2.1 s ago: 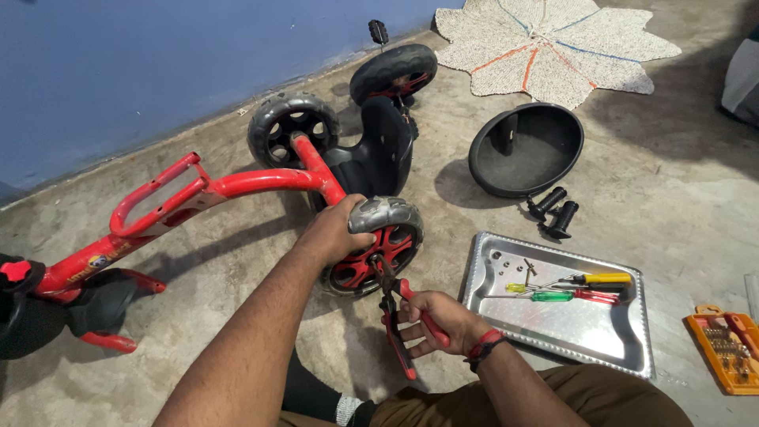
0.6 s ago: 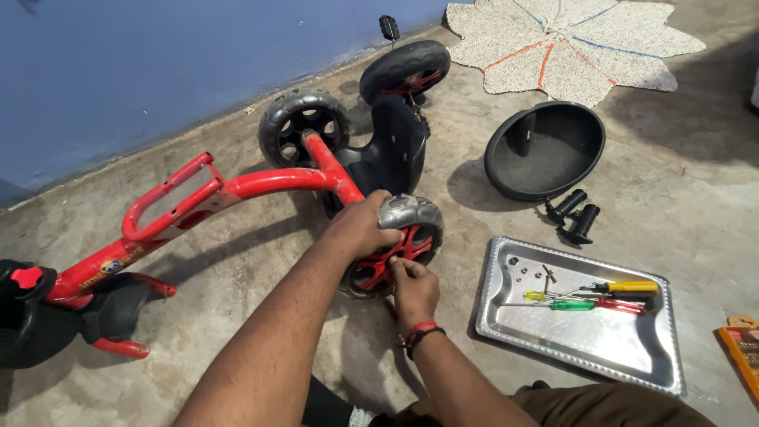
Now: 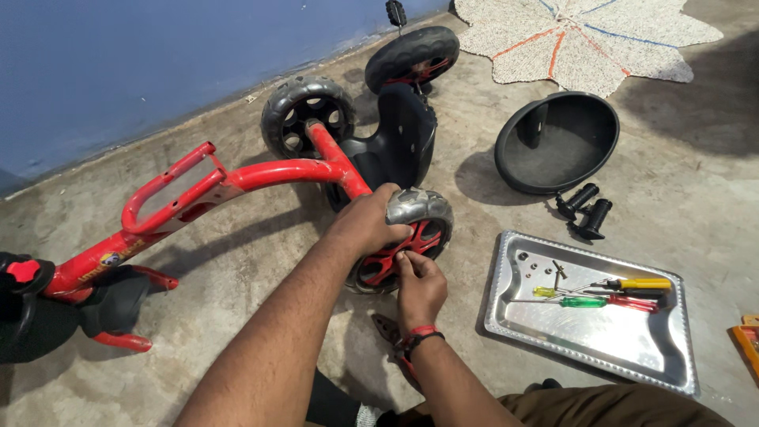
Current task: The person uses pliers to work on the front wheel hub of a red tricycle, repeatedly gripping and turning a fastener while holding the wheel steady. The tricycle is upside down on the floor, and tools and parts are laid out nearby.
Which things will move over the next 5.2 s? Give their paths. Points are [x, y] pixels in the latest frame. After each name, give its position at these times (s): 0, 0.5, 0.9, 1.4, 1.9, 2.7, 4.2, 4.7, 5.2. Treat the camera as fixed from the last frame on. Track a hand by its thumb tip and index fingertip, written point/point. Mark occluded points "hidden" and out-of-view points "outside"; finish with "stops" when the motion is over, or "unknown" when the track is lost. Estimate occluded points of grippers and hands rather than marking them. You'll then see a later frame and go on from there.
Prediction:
red-handled pliers: [401, 349] [401, 349] [406, 354] [432, 337] [427, 322] [426, 319] [435, 311] stops
left hand: [406, 235]/[393, 187] [405, 234]/[393, 187] [403, 241]/[393, 192] [393, 246]/[380, 198] [393, 247]/[380, 201] [391, 246]/[381, 204] [412, 235]/[383, 206] stops
right hand: [402, 254]/[402, 254] [401, 259]/[405, 256] [410, 379]/[418, 338] [436, 350]/[424, 344] [438, 339]/[418, 322] [428, 326]/[411, 319] [441, 326]/[431, 314] [427, 339]/[421, 323] [431, 334]/[417, 317]

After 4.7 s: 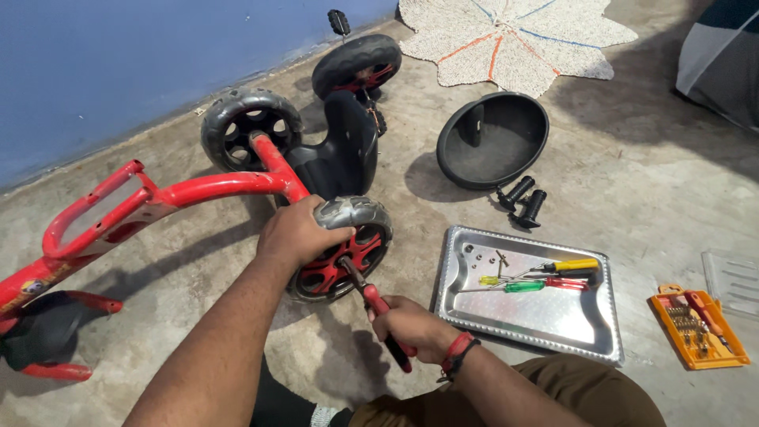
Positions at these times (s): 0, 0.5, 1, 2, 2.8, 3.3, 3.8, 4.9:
right hand: [375, 334]/[369, 319] [378, 329]/[367, 314] [373, 331]/[368, 310] [376, 327]/[377, 321] [375, 319]/[360, 311] [379, 315]/[362, 308] [381, 314]/[360, 309] [368, 321]/[357, 305]

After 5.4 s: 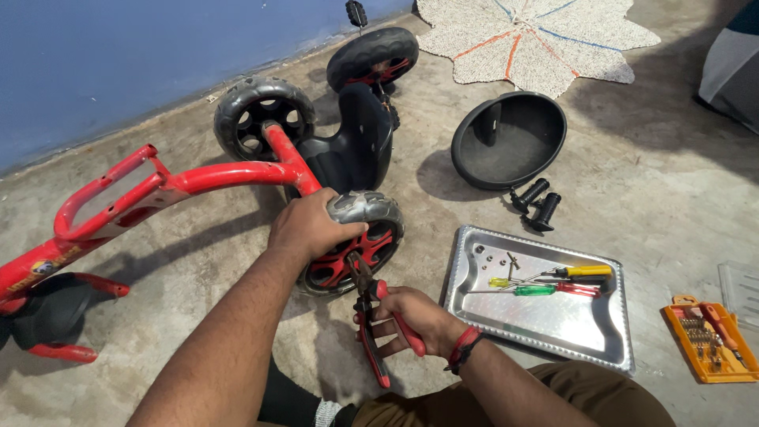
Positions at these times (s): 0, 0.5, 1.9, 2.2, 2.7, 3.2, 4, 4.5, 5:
right hand: [381, 315]/[365, 302] [380, 316]/[377, 303] [374, 311]/[358, 312] [376, 324]/[388, 301] [381, 315]/[363, 302] [380, 319]/[377, 305] [381, 314]/[361, 304] [381, 320]/[383, 310] [379, 324]/[363, 311]

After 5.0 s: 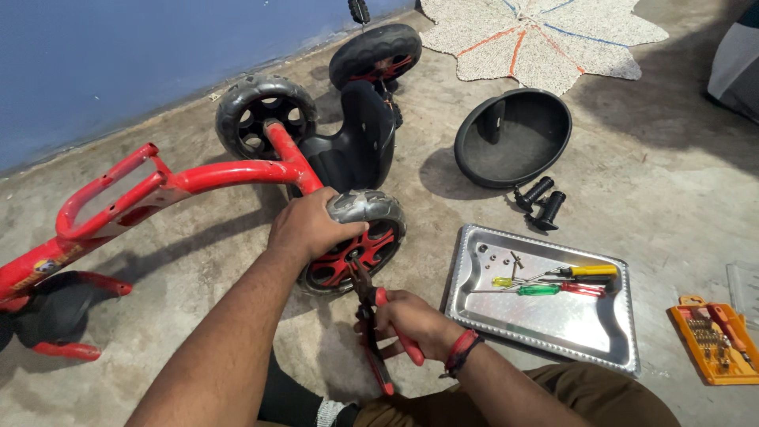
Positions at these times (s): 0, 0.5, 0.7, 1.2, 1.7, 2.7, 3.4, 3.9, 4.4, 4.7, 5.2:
red-handled pliers: [376, 314] [376, 308] [376, 306] [385, 301] [370, 315] [369, 309] [379, 309] [374, 310] [375, 306] [388, 296] [386, 321]
right hand: [381, 324]/[365, 311] [387, 317]/[365, 300] [384, 315]/[365, 300] [377, 316]/[377, 287] [372, 326]/[356, 310] [381, 314]/[352, 304] [381, 330]/[384, 289] [378, 320]/[363, 302] [381, 312]/[365, 303] [389, 318]/[394, 270] [386, 328]/[380, 312]

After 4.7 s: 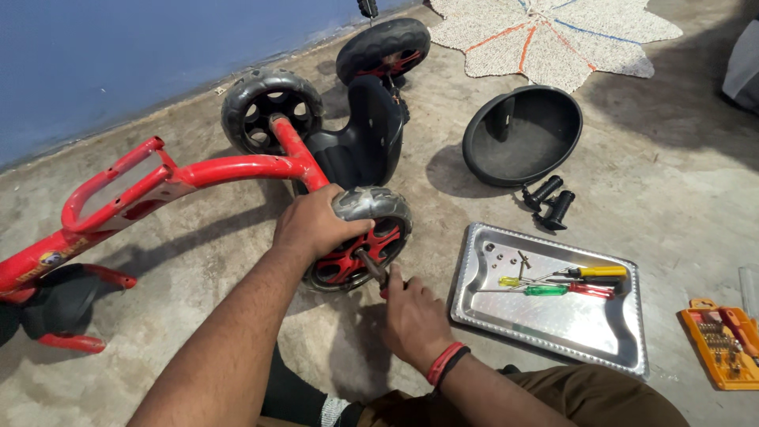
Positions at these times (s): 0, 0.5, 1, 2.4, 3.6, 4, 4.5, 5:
red-handled pliers: [391, 295] [388, 320] [384, 310] [381, 305] [382, 304] [379, 303] [380, 300] [383, 298]
left hand: [368, 228]/[344, 204] [367, 229]/[343, 204] [363, 229]/[328, 183] [370, 298]/[385, 291] stops
right hand: [392, 318]/[398, 269] [389, 328]/[383, 311] [381, 318]/[372, 306] [389, 302]/[390, 316] [391, 299]/[391, 312] [392, 298]/[389, 307] [392, 296]/[390, 306] [399, 289]/[394, 300]

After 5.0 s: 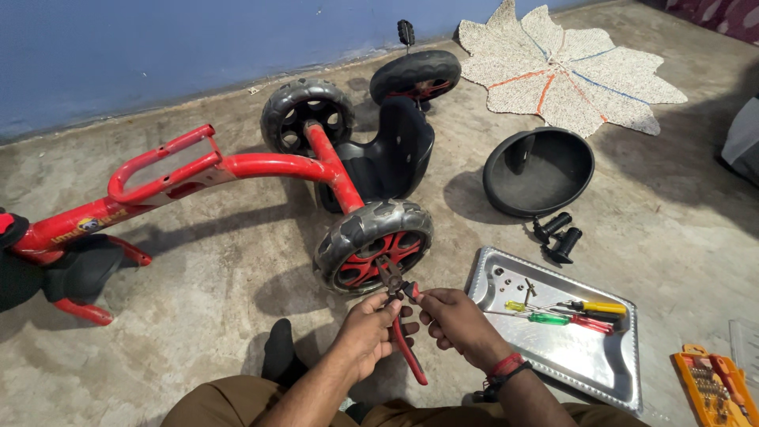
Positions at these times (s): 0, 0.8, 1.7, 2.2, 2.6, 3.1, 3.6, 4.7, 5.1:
left hand: [397, 302]/[407, 298] [396, 303]/[406, 300] [392, 306]/[402, 303] [392, 305]/[402, 301] [393, 299]/[403, 297] [393, 300]/[402, 303] [407, 295]/[407, 323] [399, 316]/[408, 317] [403, 315]/[412, 316]
right hand: [421, 297]/[414, 308] [419, 299]/[410, 311] [418, 304]/[409, 306] [416, 306]/[405, 309] [416, 306]/[405, 304] [416, 312]/[398, 317] [387, 331]/[419, 306] [426, 315]/[427, 305] [426, 311]/[426, 300]

